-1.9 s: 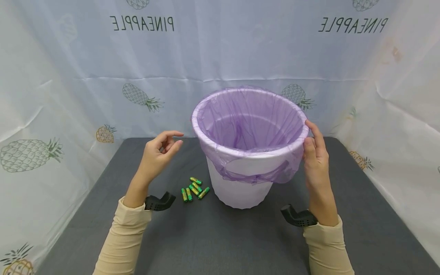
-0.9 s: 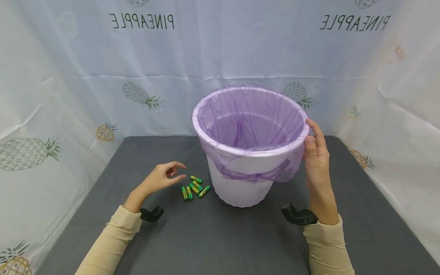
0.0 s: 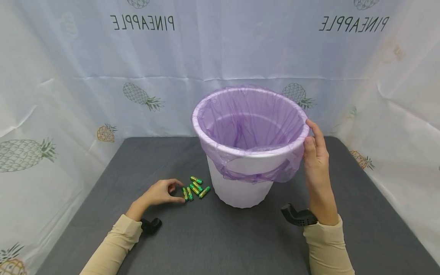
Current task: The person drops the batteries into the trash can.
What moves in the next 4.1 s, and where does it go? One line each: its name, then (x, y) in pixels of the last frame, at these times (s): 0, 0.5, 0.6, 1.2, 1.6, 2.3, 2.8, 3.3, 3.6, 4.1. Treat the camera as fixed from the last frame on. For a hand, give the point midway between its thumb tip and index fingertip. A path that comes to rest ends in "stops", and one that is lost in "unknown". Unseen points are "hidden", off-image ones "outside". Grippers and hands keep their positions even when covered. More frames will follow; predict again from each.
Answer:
green and yellow battery: (185, 194) (185, 194) (185, 194) (184, 192) (182, 186) (181, 173) (183, 165) (186, 156) (186, 148) (185, 139)
left hand: (182, 197) (183, 198) (183, 198) (182, 195) (180, 189) (180, 176) (182, 169) (184, 159) (183, 152) (182, 143)

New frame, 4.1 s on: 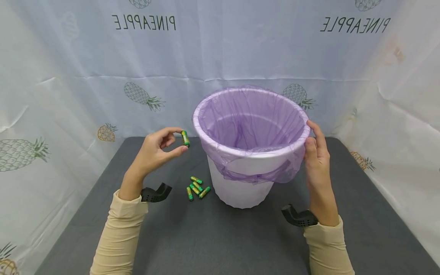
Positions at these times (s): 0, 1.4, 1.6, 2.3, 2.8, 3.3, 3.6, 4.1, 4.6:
green and yellow battery: (186, 139) (197, 124) (199, 123) (200, 123) hidden hidden hidden hidden hidden
left hand: (182, 143) (195, 128) (197, 126) (197, 125) (196, 127) (185, 136) (183, 143) (188, 158) (188, 172)

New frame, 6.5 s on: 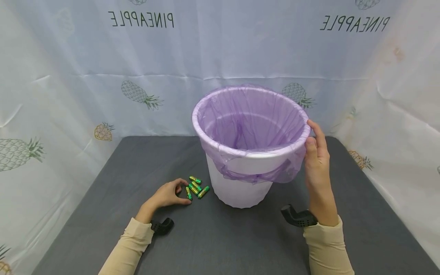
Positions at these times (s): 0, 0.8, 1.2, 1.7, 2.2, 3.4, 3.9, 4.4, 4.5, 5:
green and yellow battery: (188, 193) (187, 191) (186, 188) (187, 174) (186, 163) (187, 127) (199, 121) (201, 121) (207, 129) hidden
left hand: (188, 196) (187, 194) (187, 191) (188, 177) (186, 166) (185, 130) (198, 125) (200, 125) (200, 124) (185, 136)

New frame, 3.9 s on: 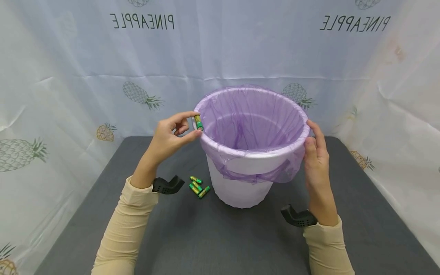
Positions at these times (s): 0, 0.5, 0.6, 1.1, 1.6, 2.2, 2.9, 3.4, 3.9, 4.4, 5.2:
green and yellow battery: (199, 122) (201, 122) (206, 130) hidden hidden hidden hidden hidden hidden hidden hidden
green and yellow battery: (196, 180) (196, 180) (196, 180) (196, 180) (196, 180) (196, 180) (196, 180) (196, 179) (196, 179) (193, 175) (187, 162)
left hand: (199, 126) (200, 125) (200, 125) (185, 137) (179, 152) (185, 165) (190, 176) (191, 178) (191, 180) (189, 176) (182, 163)

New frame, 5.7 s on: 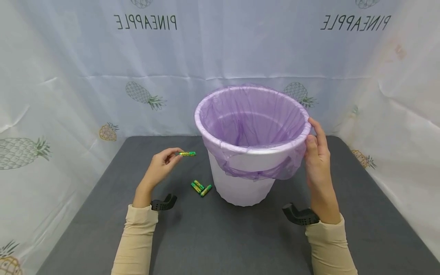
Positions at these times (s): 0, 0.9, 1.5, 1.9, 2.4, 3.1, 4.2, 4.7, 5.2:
green and yellow battery: (187, 154) (183, 132) (183, 123) (190, 120) (203, 120) hidden hidden hidden hidden
left hand: (180, 156) (174, 135) (173, 126) (180, 123) (193, 122) (198, 122) (185, 147) (191, 160) (192, 172)

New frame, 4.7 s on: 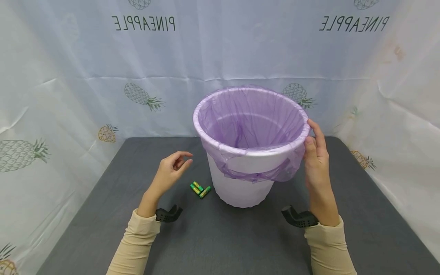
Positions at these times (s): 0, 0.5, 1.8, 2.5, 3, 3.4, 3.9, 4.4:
green and yellow battery: (195, 189) (195, 189) (195, 188) (193, 188) (190, 186) (190, 188) (190, 187) (188, 177)
left hand: (191, 161) (191, 173) (195, 191) (193, 190) (186, 189) (185, 190) (184, 189) (184, 180)

